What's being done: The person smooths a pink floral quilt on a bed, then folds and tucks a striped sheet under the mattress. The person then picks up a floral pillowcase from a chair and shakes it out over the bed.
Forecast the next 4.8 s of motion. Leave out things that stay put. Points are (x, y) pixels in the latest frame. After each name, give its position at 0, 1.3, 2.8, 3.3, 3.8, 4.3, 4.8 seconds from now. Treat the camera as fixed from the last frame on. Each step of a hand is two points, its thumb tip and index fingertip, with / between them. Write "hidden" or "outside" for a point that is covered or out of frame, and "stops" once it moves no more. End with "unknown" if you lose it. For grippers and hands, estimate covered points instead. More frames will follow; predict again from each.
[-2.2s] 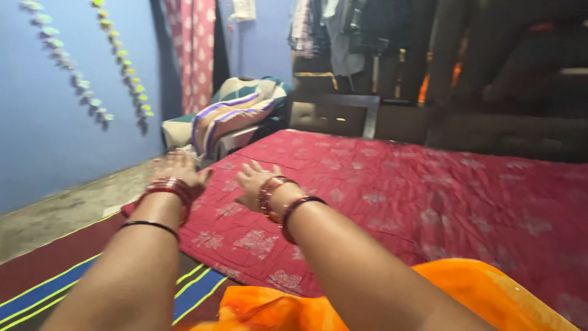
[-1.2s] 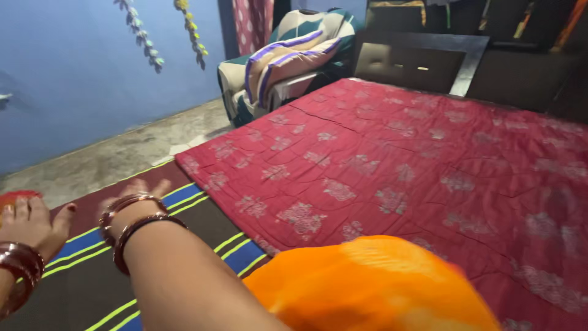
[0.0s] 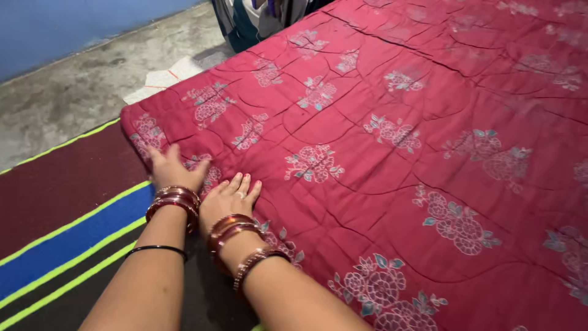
pink floral quilt: (404, 156) (410, 152) (552, 165) stops
left hand: (207, 163)/(177, 147) (229, 149)/(217, 129) (296, 207)/(250, 182) unknown
right hand: (216, 215)/(229, 179) (256, 133)/(274, 106) (356, 309)/(300, 266) outside unknown

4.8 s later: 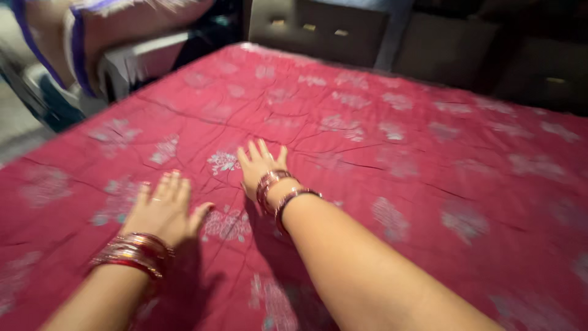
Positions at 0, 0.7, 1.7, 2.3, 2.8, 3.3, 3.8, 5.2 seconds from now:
left hand: (206, 205)/(181, 175) (251, 121)/(248, 103) (278, 108)/(281, 98) (280, 112)/(281, 97) (281, 111)/(282, 98) (280, 114)/(281, 101) (292, 110)/(292, 100) (218, 105)/(240, 98)
right hand: (248, 182)/(242, 148) (269, 114)/(277, 100) (298, 108)/(303, 97) (302, 95)/(308, 85) (305, 99)/(311, 87) (298, 105)/(309, 91) (293, 119)/(305, 108) (162, 99)/(197, 102)

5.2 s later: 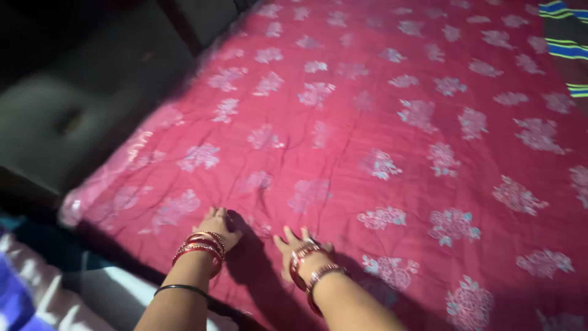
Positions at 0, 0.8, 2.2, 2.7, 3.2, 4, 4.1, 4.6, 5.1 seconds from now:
pink floral quilt: (377, 138) (377, 138) (315, 160) (302, 140) (319, 148) outside stops
left hand: (237, 232)/(218, 208) (157, 211)/(137, 177) (144, 161)/(146, 151) (106, 163)/(95, 146) (165, 160)/(153, 148) (192, 52)/(157, 1) outside unknown
right hand: (284, 277)/(274, 236) (179, 221)/(181, 197) (155, 152)/(147, 143) (115, 143)/(114, 134) (166, 182)/(167, 163) (231, 80)/(230, 66) (256, 15)/(253, 0) unknown

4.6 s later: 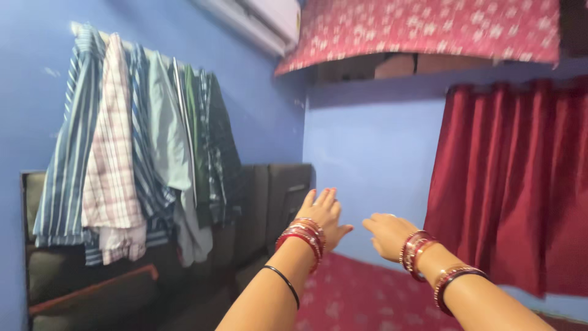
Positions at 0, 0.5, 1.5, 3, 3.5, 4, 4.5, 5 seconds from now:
pink floral quilt: (372, 294) (372, 294) (372, 294) outside outside stops
left hand: (353, 227)/(336, 200) (420, 193)/(396, 163) outside outside outside outside outside outside
right hand: (375, 239)/(371, 230) (471, 203)/(464, 189) outside outside outside outside outside outside

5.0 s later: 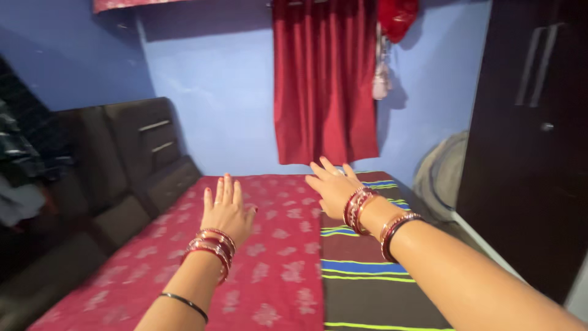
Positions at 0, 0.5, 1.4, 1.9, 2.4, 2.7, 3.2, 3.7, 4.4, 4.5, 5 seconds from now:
striped maroon sheet: (363, 257) (363, 257) (363, 257) outside outside outside outside outside outside (404, 329) (405, 328)
left hand: (253, 209)/(234, 181) (414, 244)/(392, 215) outside outside outside outside outside outside outside outside outside
right hand: (324, 204)/(308, 179) (465, 246)/(446, 222) outside outside outside outside outside outside outside outside outside

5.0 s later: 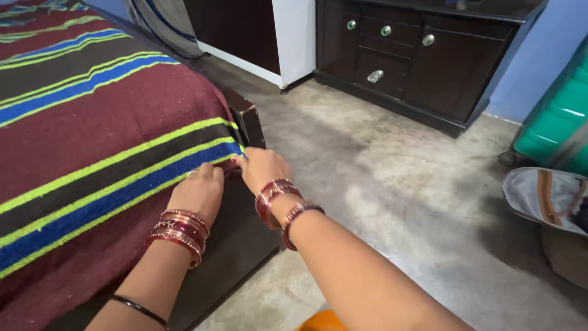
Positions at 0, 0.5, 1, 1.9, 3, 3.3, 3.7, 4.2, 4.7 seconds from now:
striped maroon sheet: (101, 138) (117, 130) (117, 125) (86, 126) (103, 135) (83, 149) (76, 153) (61, 166) (49, 167)
left hand: (213, 179)/(213, 174) (222, 168)/(231, 139) (219, 179)/(235, 137) (218, 146)/(222, 107) (231, 176)/(238, 147) (210, 206)/(220, 176) (142, 240)/(152, 212) (135, 231)/(145, 213) (99, 248)/(101, 247)
right hand: (235, 157)/(246, 161) (233, 163)/(232, 152) (222, 167)/(237, 141) (224, 173)/(226, 130) (258, 176)/(245, 154) (253, 179)/(245, 151) (211, 175)/(210, 176) (197, 213)/(189, 201) (193, 179)/(194, 181)

